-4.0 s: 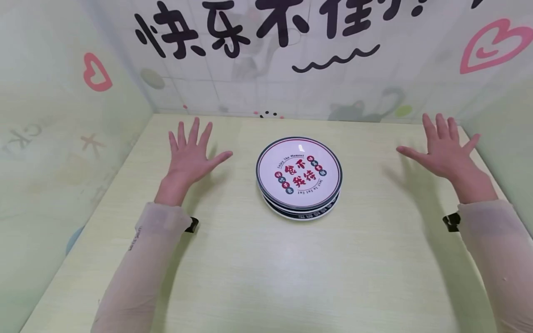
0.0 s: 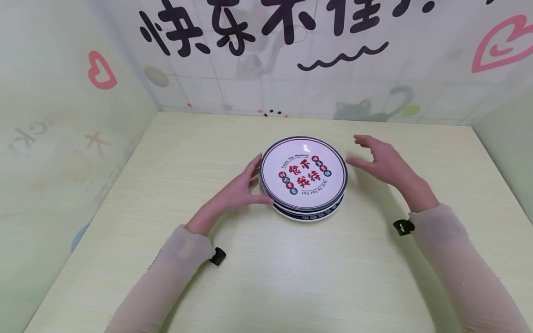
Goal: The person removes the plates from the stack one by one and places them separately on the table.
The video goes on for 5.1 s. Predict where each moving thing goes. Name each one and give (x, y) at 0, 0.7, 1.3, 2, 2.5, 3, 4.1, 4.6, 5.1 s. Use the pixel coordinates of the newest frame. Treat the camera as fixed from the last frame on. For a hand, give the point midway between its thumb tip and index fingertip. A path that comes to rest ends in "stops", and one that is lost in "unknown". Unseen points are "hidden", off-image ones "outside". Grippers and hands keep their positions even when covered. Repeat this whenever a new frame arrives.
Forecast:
white plate with large red Chinese characters: (304, 172) (304, 172) (304, 172) (305, 173) (308, 175) (310, 176) (316, 178) (316, 177) (318, 173)
right hand: (343, 149) (333, 156) (326, 160) (326, 161) (330, 163) (334, 165) (344, 167) (345, 165) (347, 162)

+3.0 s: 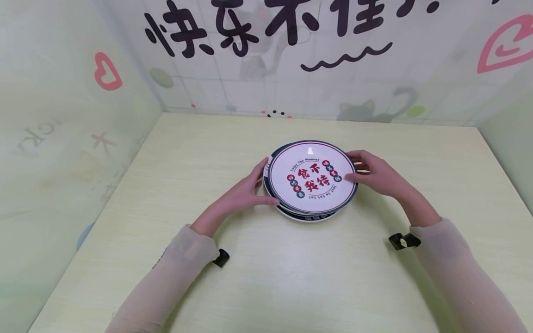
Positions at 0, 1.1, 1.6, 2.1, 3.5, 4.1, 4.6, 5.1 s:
white plate with large red Chinese characters: (313, 177) (319, 179) (319, 177) (321, 174) (335, 149) (344, 144) (352, 140) (360, 136)
right hand: (337, 166) (347, 168) (348, 166) (351, 163) (367, 146) (375, 146) (384, 143) (391, 139)

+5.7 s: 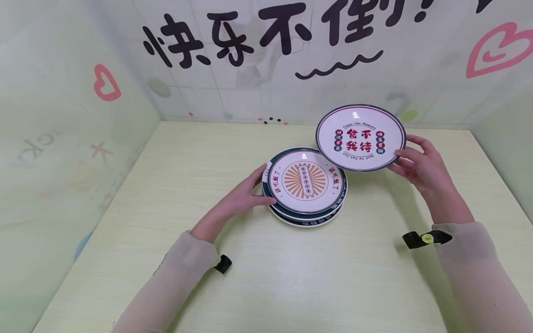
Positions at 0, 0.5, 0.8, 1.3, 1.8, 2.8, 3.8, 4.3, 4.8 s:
white plate with large red Chinese characters: (361, 138) (363, 138) (364, 138) (367, 139) (368, 139) (369, 143) (369, 147) stops
right hand: (390, 142) (392, 142) (393, 142) (394, 143) (396, 145) (394, 150) (393, 153) stops

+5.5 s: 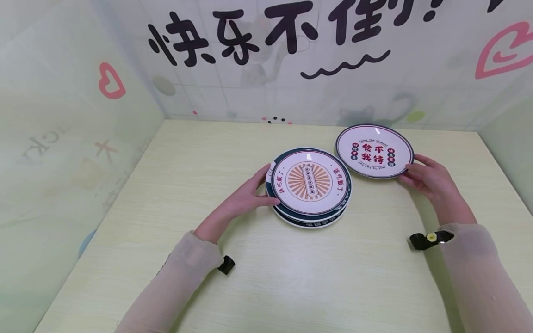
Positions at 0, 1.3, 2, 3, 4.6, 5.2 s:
right hand: (399, 159) (411, 160) (408, 159) (398, 157) (362, 165) (352, 168)

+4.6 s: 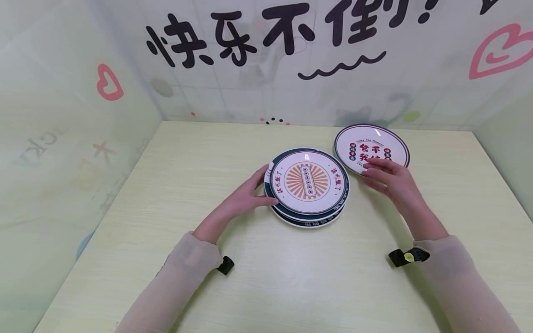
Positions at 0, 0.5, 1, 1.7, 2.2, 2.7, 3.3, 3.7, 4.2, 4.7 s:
white plate with orange sunburst: (309, 181) (309, 181) (309, 181) (309, 181) (309, 181) (309, 181) (312, 182) (314, 182) (318, 181) (320, 182)
right hand: (359, 165) (350, 168) (344, 170) (337, 171) (334, 173) (334, 174) (336, 173) (338, 171) (341, 170) (344, 170)

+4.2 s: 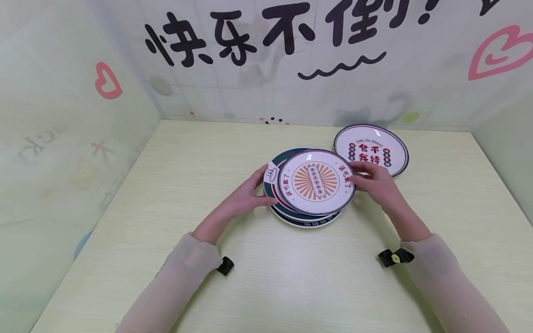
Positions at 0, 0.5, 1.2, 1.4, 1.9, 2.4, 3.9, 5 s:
white plate with orange sunburst: (317, 181) (319, 182) (320, 182) (320, 182) (321, 182) (322, 181) (336, 173) (353, 164)
right hand: (341, 170) (343, 170) (345, 169) (345, 170) (346, 169) (348, 169) (362, 164) (382, 159)

